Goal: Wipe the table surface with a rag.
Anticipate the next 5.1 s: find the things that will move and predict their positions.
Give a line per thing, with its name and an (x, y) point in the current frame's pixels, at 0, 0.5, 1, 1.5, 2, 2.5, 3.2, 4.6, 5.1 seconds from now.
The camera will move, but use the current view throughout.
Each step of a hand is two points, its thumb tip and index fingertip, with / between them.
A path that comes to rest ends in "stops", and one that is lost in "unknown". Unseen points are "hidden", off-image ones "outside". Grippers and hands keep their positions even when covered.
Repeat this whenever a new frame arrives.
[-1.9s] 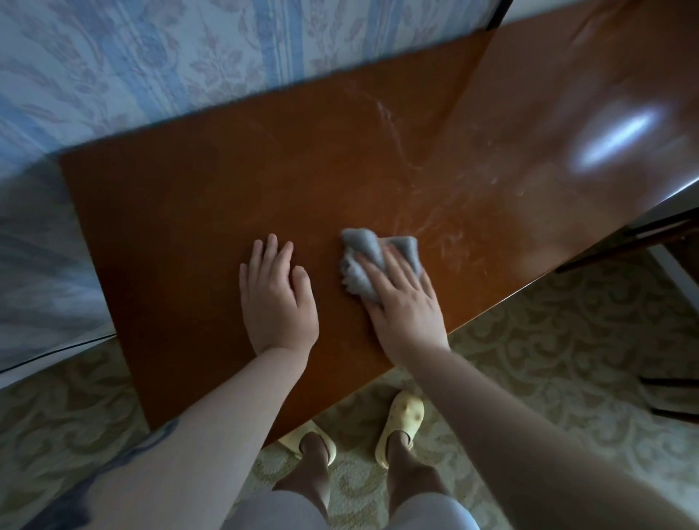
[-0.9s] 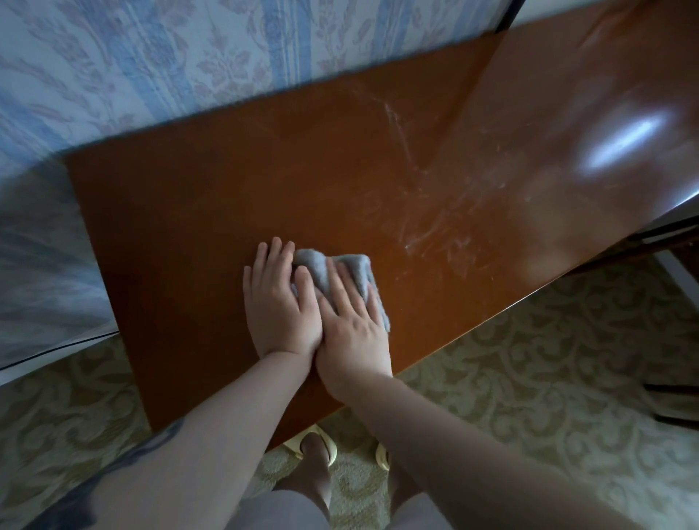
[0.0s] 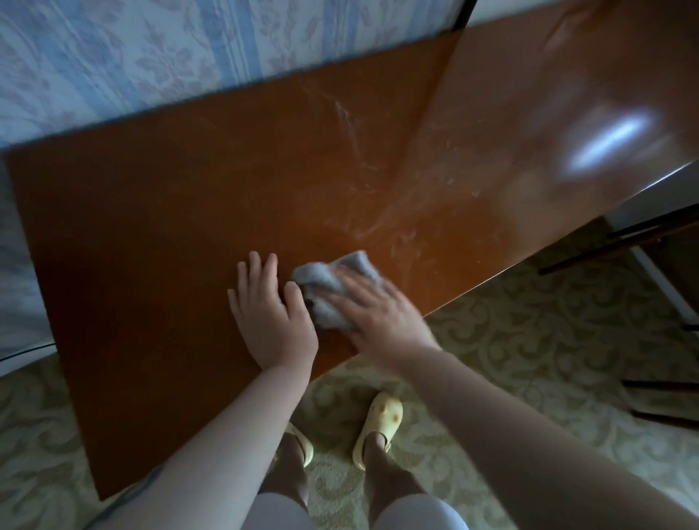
gray cleaning rag: (335, 288) (432, 268) (462, 270) (387, 275) (369, 247) (379, 243) (329, 210) (303, 222) (240, 201)
left hand: (284, 281)/(270, 255) (310, 276)/(290, 250) (312, 278)/(292, 254) (309, 279)/(288, 256) (306, 277)/(287, 252) (300, 270)/(287, 252) (278, 256)/(257, 241) (258, 238)/(224, 241) (188, 212)/(166, 195)
right hand: (343, 319)/(325, 281) (418, 291)/(420, 255) (438, 296)/(443, 256) (378, 308)/(358, 269) (376, 272)/(351, 241) (371, 275)/(356, 236) (342, 234)/(307, 206) (317, 253)/(275, 232) (252, 228)/(209, 212)

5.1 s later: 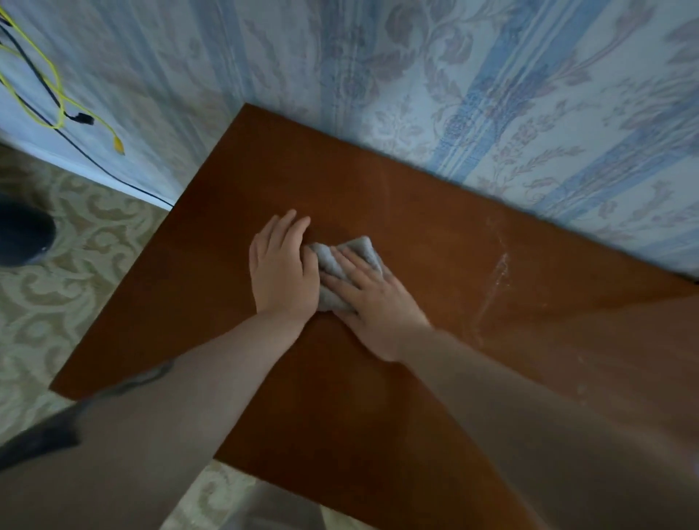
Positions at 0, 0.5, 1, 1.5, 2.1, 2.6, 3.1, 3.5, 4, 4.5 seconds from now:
gray cleaning rag: (345, 271) (373, 195) (422, 179) (400, 242) (450, 266) (455, 278) (443, 239) (473, 233) (497, 211) (486, 229)
left hand: (302, 244)/(302, 217) (320, 210)/(319, 183) (322, 211)/(320, 186) (323, 211)/(322, 191) (380, 254)/(382, 225) (383, 249)/(388, 224) (409, 227)/(403, 203) (429, 240)/(429, 210) (426, 234)/(430, 208) (420, 221)/(422, 199)
right hand: (333, 299)/(315, 258) (366, 220)/(361, 181) (403, 195)/(410, 163) (365, 254)/(389, 216) (421, 283)/(440, 245) (420, 286)/(442, 251) (431, 262)/(422, 234) (458, 247)/(453, 212) (477, 225)/(485, 192) (460, 236)/(475, 212)

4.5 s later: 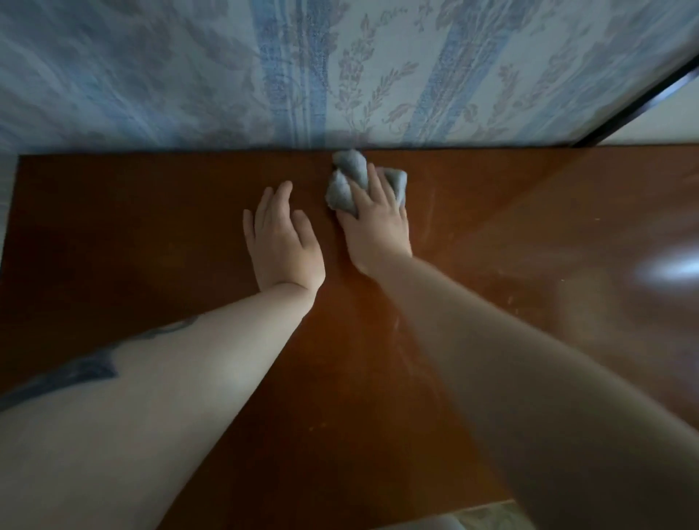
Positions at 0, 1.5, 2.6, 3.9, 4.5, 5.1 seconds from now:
gray cleaning rag: (365, 185) (346, 395) (419, 437) (404, 396) (397, 412) (394, 328)
left hand: (292, 209)/(285, 182) (315, 400)/(304, 357) (356, 398)/(341, 361) (338, 368)/(318, 329) (326, 403)/(302, 371) (322, 390)/(285, 372)
right hand: (342, 205)/(348, 170) (340, 438)/(321, 387) (396, 483)/(385, 426) (399, 441)/(387, 391) (399, 470)/(366, 429) (401, 366)/(375, 326)

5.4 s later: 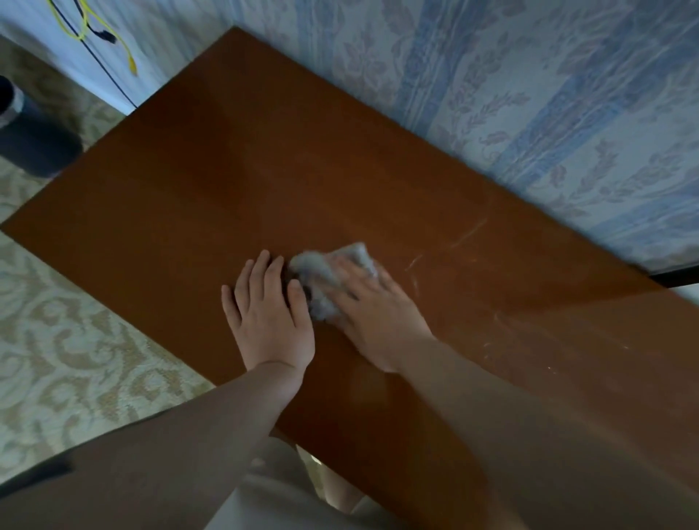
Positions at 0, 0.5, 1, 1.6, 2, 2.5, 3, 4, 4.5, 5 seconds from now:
gray cleaning rag: (332, 280) (384, 266) (363, 357) (411, 272) (450, 254) (443, 266) (419, 232) (501, 206) (468, 210) (485, 203)
left hand: (289, 277)/(276, 256) (295, 278)/(279, 257) (305, 280)/(300, 256) (333, 271)/(320, 249) (362, 237)/(347, 212) (364, 240)/(349, 204) (363, 240)/(348, 205) (420, 212)/(413, 181) stops
right hand: (332, 308)/(320, 266) (365, 286)/(375, 249) (356, 388)/(340, 349) (403, 293)/(395, 254) (437, 274)/(435, 239) (416, 287)/(424, 248) (405, 256)/(399, 215) (474, 214)/(492, 186) (444, 226)/(456, 190) (467, 214)/(478, 181)

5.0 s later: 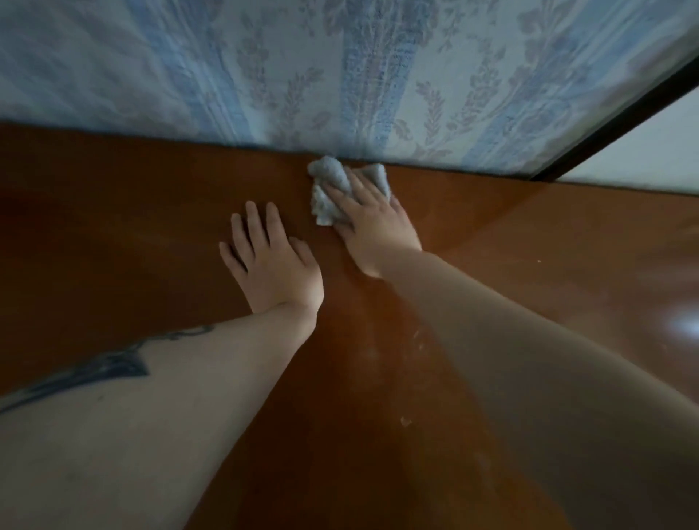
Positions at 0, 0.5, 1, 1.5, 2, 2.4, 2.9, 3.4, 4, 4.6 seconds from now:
gray cleaning rag: (348, 190) (364, 234) (276, 322) (302, 339) (361, 431) (397, 462) (392, 485) (460, 468) (503, 526) (392, 446)
left hand: (286, 239)/(264, 203) (293, 263)/(293, 228) (240, 314)/(238, 277) (250, 316)/(255, 281) (258, 411)/(252, 363) (275, 425)/(268, 376) (352, 448)/(349, 397) (352, 437)/(348, 394) (352, 438)/(348, 396) (342, 436)/(344, 394)
right hand: (336, 211)/(330, 170) (348, 255)/(350, 211) (261, 356)/(257, 300) (292, 366)/(292, 315) (320, 463)/(337, 408) (358, 495)/(372, 438) outside/(366, 468) (434, 490)/(445, 438) outside/(484, 489) (383, 482)/(377, 429)

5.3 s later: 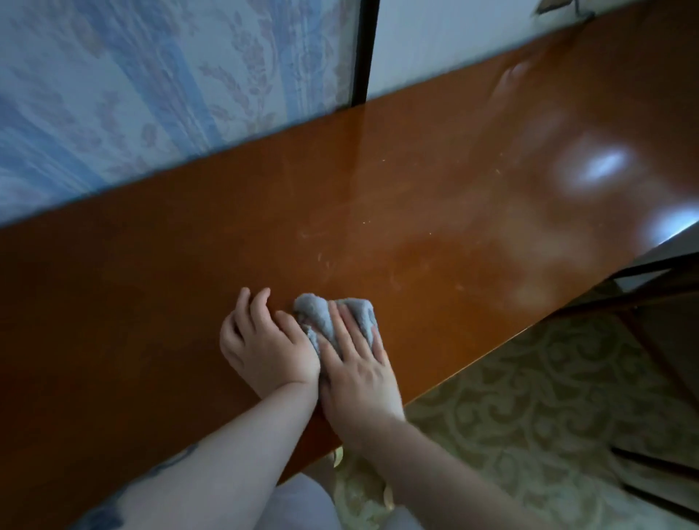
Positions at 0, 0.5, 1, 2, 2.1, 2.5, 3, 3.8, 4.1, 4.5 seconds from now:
gray cleaning rag: (335, 326) (396, 291) (513, 304) (394, 321) (399, 287) (376, 268) (359, 290) (371, 332) (300, 326) (220, 349)
left hand: (278, 313)/(266, 294) (298, 317)/(281, 293) (371, 338)/(342, 305) (358, 344)/(328, 322) (350, 343)/(320, 324) (325, 336)/(287, 331) (325, 338)/(288, 335) (291, 383)/(254, 376) (259, 412)/(213, 405) (226, 438)/(165, 451)
right hand: (314, 369)/(311, 330) (381, 316)/(383, 278) (487, 321)/(499, 285) (399, 353)/(367, 319) (406, 311)/(377, 280) (378, 297)/(350, 268) (370, 324)/(333, 297) (384, 379)/(346, 347) (311, 362)/(273, 335) (233, 378)/(193, 353)

